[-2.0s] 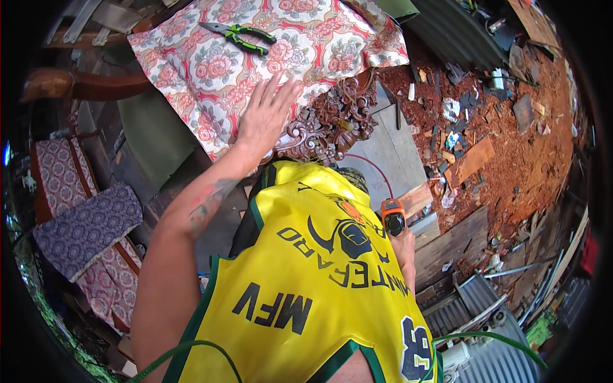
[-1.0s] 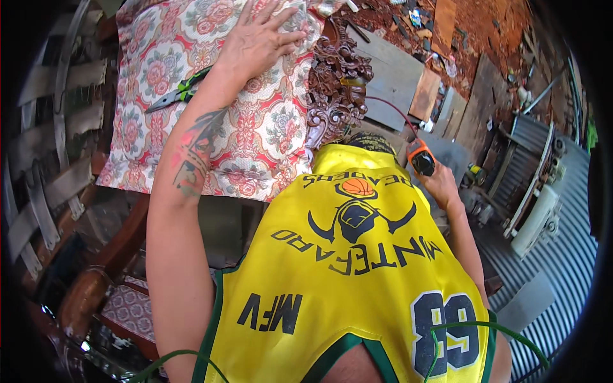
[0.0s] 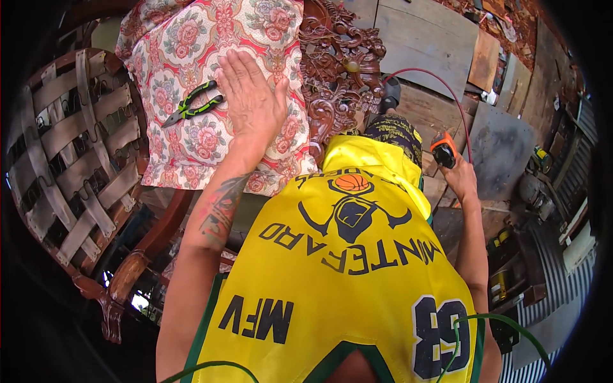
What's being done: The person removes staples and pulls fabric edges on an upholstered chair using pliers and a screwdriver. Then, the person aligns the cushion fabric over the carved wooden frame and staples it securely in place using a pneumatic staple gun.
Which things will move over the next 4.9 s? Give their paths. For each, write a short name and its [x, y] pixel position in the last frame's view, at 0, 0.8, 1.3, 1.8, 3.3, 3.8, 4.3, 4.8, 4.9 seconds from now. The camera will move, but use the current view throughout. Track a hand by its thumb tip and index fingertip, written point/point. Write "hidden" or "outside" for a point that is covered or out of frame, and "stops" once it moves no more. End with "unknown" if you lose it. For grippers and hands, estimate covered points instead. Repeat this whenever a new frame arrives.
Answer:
orange pneumatic staple gun: [444, 151] [439, 150] [444, 158] [447, 154] [455, 137] [457, 133] [463, 96] [452, 42] [457, 44]
yellow-handled screwdriver: [351, 67] [351, 67] [351, 67] [351, 67] [351, 67] [351, 67] [351, 67] [364, 90] [369, 123]
red and white floral fabric: [222, 96] [220, 88] [231, 104] [229, 92] [240, 85] [238, 86] [244, 90] [245, 97] [245, 97]
left hand: [287, 79]/[240, 51] [300, 124]/[298, 99] [274, 53]/[287, 32] [295, 133]/[291, 104] [300, 53]/[290, 44] [294, 54]/[291, 48] [311, 63]/[300, 48] [364, 86]/[353, 73] [375, 110]/[356, 103]
right hand: [443, 166]/[451, 156] [441, 166]/[449, 155] [442, 172]/[450, 162] [447, 169]/[455, 160] [461, 150]/[461, 137] [462, 147]/[463, 134] [464, 115]/[466, 107] [451, 74]/[447, 67] [453, 78]/[449, 67]

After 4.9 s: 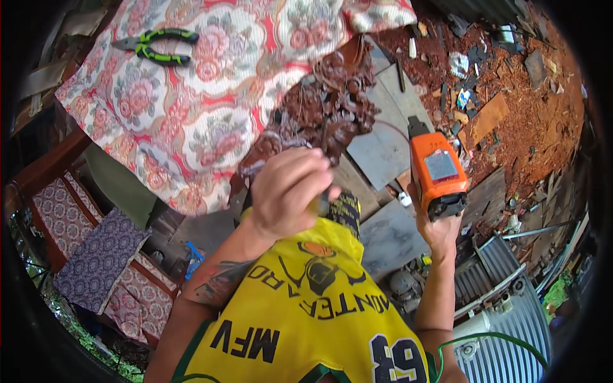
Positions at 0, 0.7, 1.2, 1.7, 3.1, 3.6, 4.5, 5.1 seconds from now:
orange pneumatic staple gun: [438, 172] [420, 201] [416, 202] [403, 208] [395, 212] [403, 207] [411, 205] [395, 181]
yellow-handled screwdriver: [322, 201] [283, 218] [174, 242] [122, 60] [120, 55] stops
red and white floral fabric: [216, 81] [216, 81] [216, 81] [216, 81] [222, 85] [227, 74] [226, 79] [219, 84]
left hand: [332, 188]/[325, 177] [292, 239]/[277, 235] [179, 242]/[130, 208] [116, 38]/[99, 40] [278, 59]/outside [284, 53]/outside [273, 35]/outside [285, 49]/outside
right hand: [412, 195]/[415, 185] [396, 220]/[401, 214] [394, 223]/[402, 219] [385, 231]/[390, 223] [380, 232]/[387, 219] [384, 223]/[391, 220] [400, 227]/[403, 214] [383, 209]/[382, 195]

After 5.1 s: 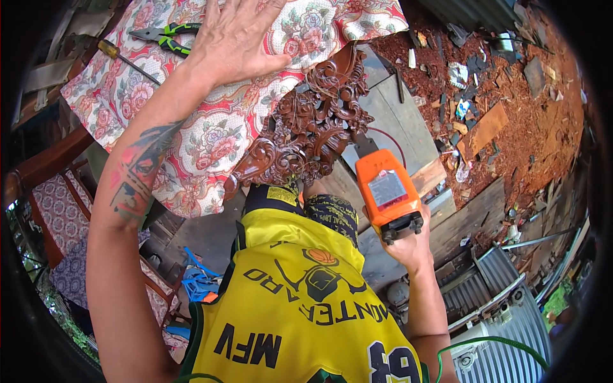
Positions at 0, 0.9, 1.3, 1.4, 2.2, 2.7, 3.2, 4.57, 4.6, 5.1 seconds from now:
orange pneumatic staple gun: [387, 190] [343, 85] [335, 82] [333, 78] [340, 86] [336, 81] [334, 81] [399, 209] [399, 212] [398, 215]
red and white floral fabric: [216, 91] [199, 113] [220, 129] [219, 131] [220, 134] [220, 136] [220, 138] [209, 111] [210, 109] [211, 83]
left hand: [281, 58]/outside [307, 55]/outside [263, 35]/outside [275, 38]/outside [297, 34]/outside [299, 35]/outside [295, 32]/outside [273, 31]/outside [275, 31]/outside [286, 72]/[286, 67]
right hand: [374, 218]/[374, 204] [330, 119]/[340, 121] [324, 111]/[331, 112] [325, 108]/[331, 109] [329, 115]/[337, 114] [328, 111]/[336, 110] [326, 110]/[333, 107] [378, 233]/[384, 226] stops

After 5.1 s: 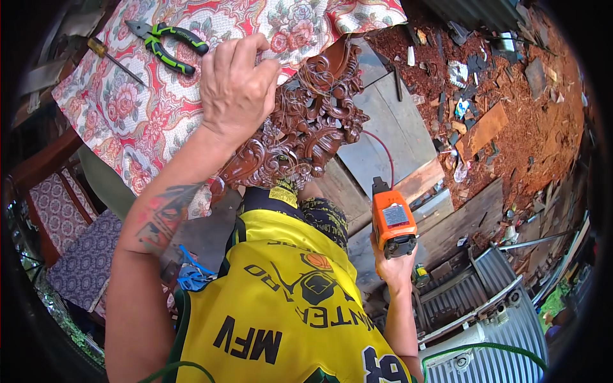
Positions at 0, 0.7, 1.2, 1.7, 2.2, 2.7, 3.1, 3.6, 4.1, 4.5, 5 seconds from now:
orange pneumatic staple gun: [394, 218] [387, 221] [330, 206] [172, 202] [154, 165] [154, 163] [157, 161] [158, 161] [157, 165] [159, 164] [161, 156]
green and black pliers: [165, 43] [165, 43] [165, 43] [165, 43] [300, 39] [316, 117] [319, 111] [324, 96] [324, 96] [389, 151] [439, 240]
left hand: [274, 68]/[275, 63] [282, 65]/[278, 58] [272, 169]/[308, 173] [144, 225]/[157, 167] [122, 180]/[135, 139] [121, 175]/[135, 138] [121, 175]/[135, 137] [128, 176]/[142, 134] [131, 177]/[145, 134] [131, 174]/[144, 134] [129, 169]/[142, 131]
right hand: [374, 238]/[380, 231] [367, 238]/[372, 233] [330, 240]/[337, 205] [167, 98]/[182, 66] [285, 69]/[301, 77] [303, 132]/[310, 140] [307, 122]/[315, 133] [310, 103]/[331, 128] [318, 118]/[338, 132] [377, 191]/[404, 220] [423, 237]/[429, 221]

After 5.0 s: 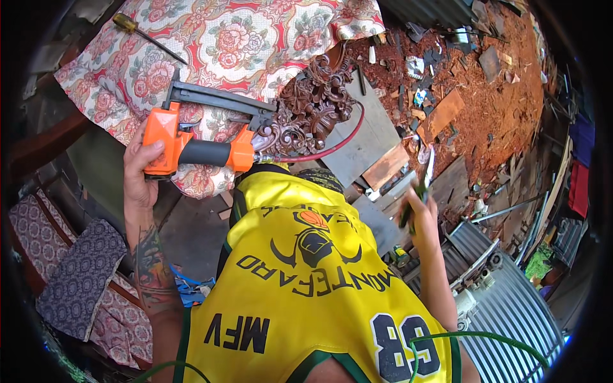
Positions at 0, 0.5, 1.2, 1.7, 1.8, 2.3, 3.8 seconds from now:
orange pneumatic staple gun: [184, 136] [191, 140] [271, 158] [390, 144] [386, 149] [361, 186] [358, 189]
green and black pliers: [420, 190] outside [223, 2] stops
red and white floral fabric: [211, 65] [211, 65] [211, 65] [207, 80] [206, 78] [195, 60] [190, 53]
left hand: [155, 144]/[160, 115] [167, 157]/[168, 121] [283, 159]/[269, 133] [295, 83]/[296, 62] [292, 81]/[292, 62] [285, 64]/[284, 59] [261, 68]/[277, 64]
right hand: [407, 188]/[408, 179] [254, 6]/outside [298, 206]/[301, 133] [374, 168]/[378, 156] [370, 174]/[376, 158] [352, 202]/[361, 178] [350, 202]/[360, 181]

